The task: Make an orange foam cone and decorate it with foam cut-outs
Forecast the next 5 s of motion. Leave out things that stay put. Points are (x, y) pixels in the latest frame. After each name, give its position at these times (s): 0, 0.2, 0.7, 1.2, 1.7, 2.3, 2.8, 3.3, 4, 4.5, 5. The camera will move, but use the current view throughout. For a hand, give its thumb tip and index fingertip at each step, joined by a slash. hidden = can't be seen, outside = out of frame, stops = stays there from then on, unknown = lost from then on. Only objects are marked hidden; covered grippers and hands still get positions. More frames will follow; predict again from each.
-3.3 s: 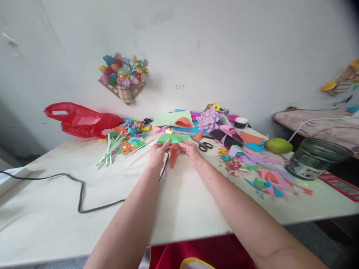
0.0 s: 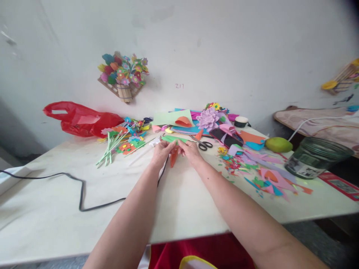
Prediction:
left hand: (176, 141)/(173, 148) (172, 139)/(171, 147) (175, 141)/(173, 149) (176, 143)/(176, 149) (170, 142)/(170, 144) (177, 143)/(173, 149) (173, 138)/(173, 148) (175, 144)/(173, 148) (174, 143)/(173, 150) (169, 139)/(172, 148) (164, 137)/(168, 140)
right hand: (177, 139)/(181, 151) (177, 139)/(178, 150) (176, 140)/(178, 150) (178, 139)/(182, 149) (179, 138)/(180, 147) (176, 140)/(180, 152) (176, 140)/(179, 152) (177, 140)/(180, 150) (176, 141)/(179, 152) (179, 140)/(182, 150) (176, 144)/(178, 141)

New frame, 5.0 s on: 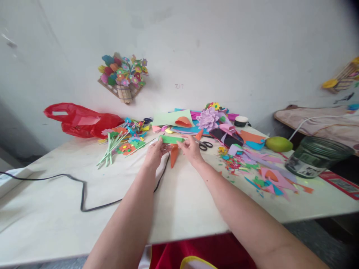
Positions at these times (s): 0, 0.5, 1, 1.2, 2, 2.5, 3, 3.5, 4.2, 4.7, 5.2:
left hand: (164, 137)/(168, 141) (166, 137)/(170, 142) (163, 139)/(167, 139) (165, 138)/(164, 134) (173, 143)/(170, 142) (174, 144)/(171, 143) (171, 142)/(172, 144) (167, 138)/(168, 140) (171, 140)/(172, 142) (165, 138)/(164, 141) (168, 138)/(163, 145)
right hand: (176, 144)/(178, 141) (176, 146)/(176, 146) (178, 146)/(177, 143) (178, 144)/(178, 144) (179, 142)/(178, 143) (179, 145)/(180, 146) (181, 141)/(183, 143) (188, 137)/(188, 138) (175, 143)/(175, 147) (184, 138)/(185, 148) (180, 142)/(179, 147)

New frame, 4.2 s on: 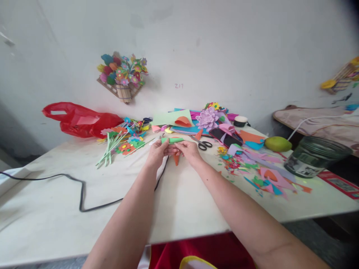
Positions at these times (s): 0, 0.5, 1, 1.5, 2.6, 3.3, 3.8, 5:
green craft sheet: (172, 140) (171, 139) (171, 137) (169, 143) (174, 143) (181, 149) stops
left hand: (171, 140)/(171, 142) (165, 137)/(164, 141) (168, 138)/(162, 144) (159, 133)/(160, 136) (169, 135)/(170, 137) (173, 138)/(173, 139) (180, 144)/(178, 141) (180, 147)/(181, 143)
right hand: (175, 143)/(175, 147) (183, 138)/(185, 147) (179, 142)/(179, 147) (191, 134)/(193, 142) (184, 138)/(181, 142) (185, 139)/(191, 146) (183, 143)/(192, 147) (183, 140)/(195, 145)

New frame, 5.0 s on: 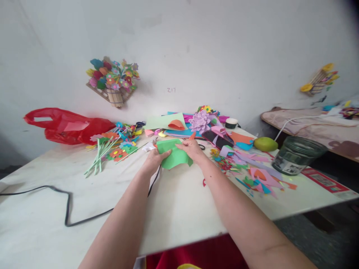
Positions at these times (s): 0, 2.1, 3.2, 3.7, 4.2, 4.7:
green craft sheet: (174, 153) (230, 133) hidden hidden hidden hidden
blue craft sheet: (245, 146) hidden hidden (237, 119) (204, 127) (181, 146)
left hand: (173, 151)/(174, 147) (195, 138)/(192, 143) (206, 143)/(206, 148) (206, 142)/(206, 147) (185, 132)/(188, 135) (174, 139)/(174, 137)
right hand: (176, 144)/(188, 149) (236, 131)/(234, 132) unknown

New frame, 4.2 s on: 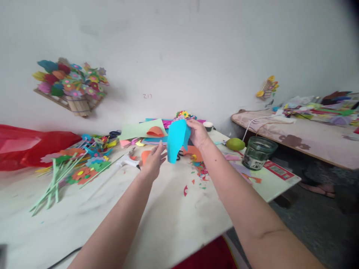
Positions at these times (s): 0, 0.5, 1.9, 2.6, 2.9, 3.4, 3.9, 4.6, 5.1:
blue craft sheet: (178, 139) (157, 160) (155, 173) (156, 169) (156, 171) (157, 170) (155, 171) (157, 158) (149, 156)
left hand: (162, 142)/(167, 144) (150, 151)/(151, 148) (117, 152)/(142, 161) (140, 157)/(141, 162) (141, 158)/(141, 156) (143, 159)/(138, 148) (138, 166)/(136, 167) (132, 154)/(137, 152) (143, 158)/(144, 154)
right hand: (186, 122)/(188, 124) (169, 139)/(171, 141) (161, 154)/(163, 157) (158, 156)/(155, 148) (157, 159)/(154, 154) (157, 157)/(158, 149) (162, 158)/(161, 159) (165, 149)/(166, 145) (171, 140)/(163, 144)

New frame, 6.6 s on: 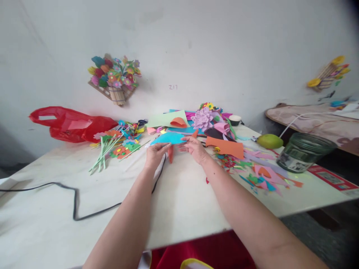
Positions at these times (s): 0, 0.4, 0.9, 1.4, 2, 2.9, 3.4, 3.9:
left hand: (171, 145)/(170, 144) (170, 144)/(170, 145) (169, 144)/(166, 146) (165, 139)/(157, 142) (173, 143)/(171, 144) (153, 138)/(159, 142) (170, 142)/(168, 149) (167, 139)/(168, 142)
right hand: (183, 144)/(183, 140) (179, 142)/(181, 144) (177, 141)/(183, 141) (178, 141)/(179, 133) (177, 139)/(180, 134) (172, 143)/(173, 149) (170, 144)/(172, 149) (174, 142)/(177, 147)

